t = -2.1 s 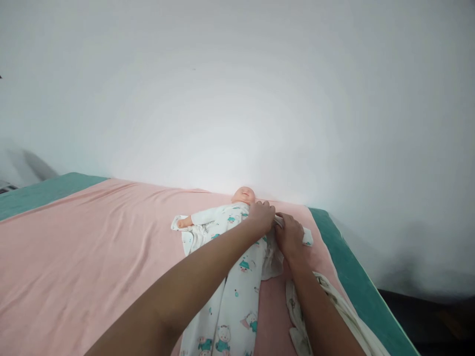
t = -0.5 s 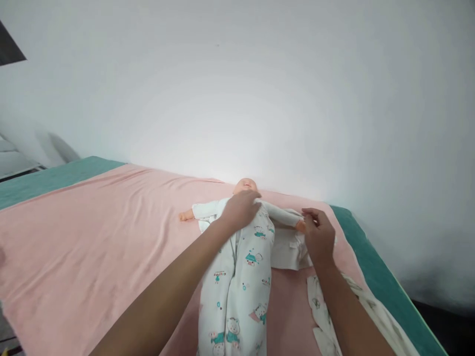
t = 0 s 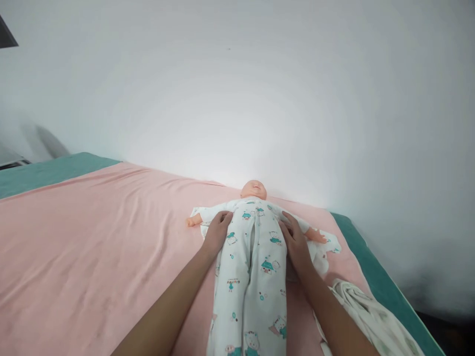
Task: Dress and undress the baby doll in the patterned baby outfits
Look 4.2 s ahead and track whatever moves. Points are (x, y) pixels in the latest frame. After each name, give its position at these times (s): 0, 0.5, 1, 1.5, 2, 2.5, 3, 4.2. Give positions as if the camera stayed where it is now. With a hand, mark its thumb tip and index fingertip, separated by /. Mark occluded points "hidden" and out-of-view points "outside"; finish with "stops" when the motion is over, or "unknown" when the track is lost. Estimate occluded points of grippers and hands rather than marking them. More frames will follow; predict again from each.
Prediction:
white baby pants with teal print: (250, 277) (259, 273) (258, 277) (254, 301) (253, 301) (253, 316) (253, 303) (245, 345)
left hand: (233, 211)/(235, 214) (256, 202)/(257, 201) (257, 209)/(256, 210) (252, 231)/(256, 234) (248, 233)/(245, 237) (234, 256)/(227, 267) (239, 253)/(236, 238) (224, 309)/(228, 303)
right hand: (281, 221)/(282, 211) (283, 220)/(281, 209) (268, 234)/(275, 207) (261, 242)/(261, 240) (260, 239)/(279, 251) (279, 244)/(293, 266) (282, 260)/(280, 251) outside

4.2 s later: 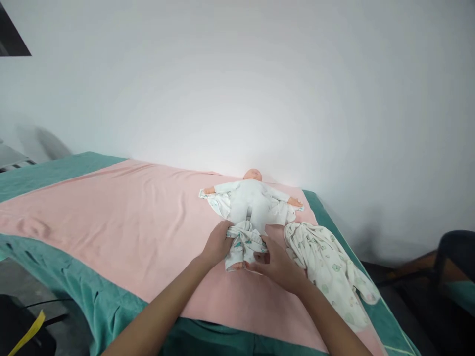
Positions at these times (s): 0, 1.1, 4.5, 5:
baby doll with white cloth body: (250, 201) (250, 201) (240, 187) (190, 181)
white baby pants with teal print: (246, 244) (237, 292) (210, 233) (210, 233)
left hand: (233, 233)/(234, 231) (210, 269)/(208, 247) (228, 183)/(232, 188) (174, 177)/(182, 187)
right hand: (252, 259)/(254, 245) (270, 269)/(298, 262) unknown

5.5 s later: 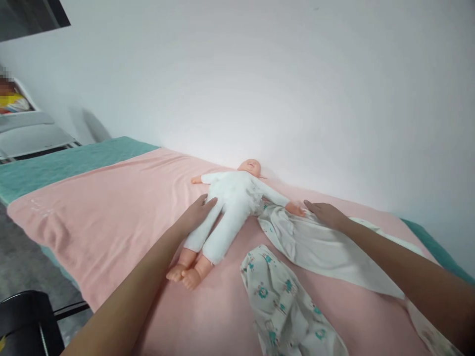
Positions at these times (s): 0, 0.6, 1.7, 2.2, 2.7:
baby doll with white cloth body: (235, 193) (240, 204) stops
white baby shirt with teal print: (315, 245) (293, 235) (303, 236) outside hidden
white baby pants with teal print: (286, 307) (294, 321) (297, 318) outside hidden
left hand: (219, 201)/(213, 194) (263, 311)/(293, 300) (311, 257)/(301, 230) unknown
right hand: (303, 200)/(306, 213) (317, 257)/(327, 242) (319, 273)/(327, 274) outside/(419, 285) unknown

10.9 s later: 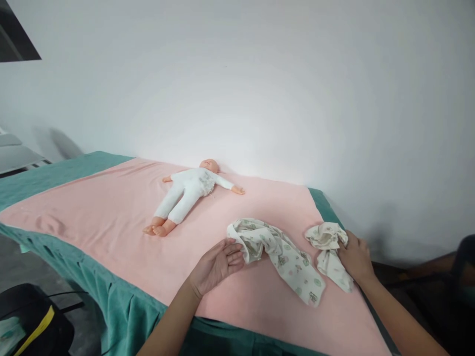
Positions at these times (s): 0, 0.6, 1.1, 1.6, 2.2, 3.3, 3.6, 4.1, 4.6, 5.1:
cream baby shirt with olive print: (278, 253) (277, 249) (238, 212) (256, 203) (251, 235) (226, 243) (215, 236) (241, 245) (253, 223) (258, 243)
cream baby pants with olive print: (330, 250) (314, 257) stops
left hand: (225, 240)/(233, 240) (228, 244)/(227, 251) (219, 219)/(214, 204) (214, 206)/(210, 203) (228, 216)/(225, 221) (215, 224)/(220, 212) (223, 211)/(233, 189) (221, 193)/(215, 194) (210, 202)/(207, 201) (230, 214)/(234, 212)
right hand: (339, 238)/(343, 230) (234, 241)/(235, 234) (242, 186)/(236, 185) unknown

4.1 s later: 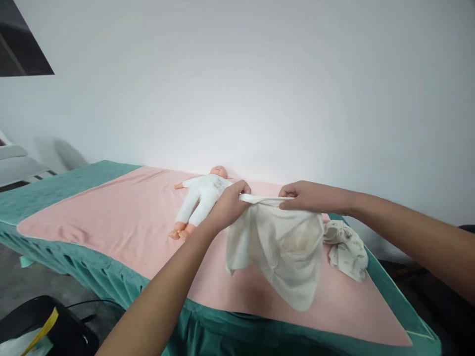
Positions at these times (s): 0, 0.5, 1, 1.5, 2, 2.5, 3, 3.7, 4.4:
cream baby shirt with olive print: (278, 240) (279, 223) (277, 243) (270, 239) (266, 223) (268, 220) stops
left hand: (253, 198)/(247, 199) (238, 206)/(233, 206) (248, 218)/(251, 215) (262, 220)/(258, 209) (258, 204)/(255, 196) (259, 202)/(256, 194) (258, 203)/(255, 194) (257, 207)/(252, 198) (260, 238)/(257, 225)
right hand: (279, 205)/(286, 208) (315, 206)/(318, 213) (295, 220)/(293, 219) (278, 222)/(282, 217) (274, 206)/(280, 202) (277, 205)/(283, 200) (275, 205)/(282, 199) (271, 209)/(279, 203) (280, 251)/(277, 237)

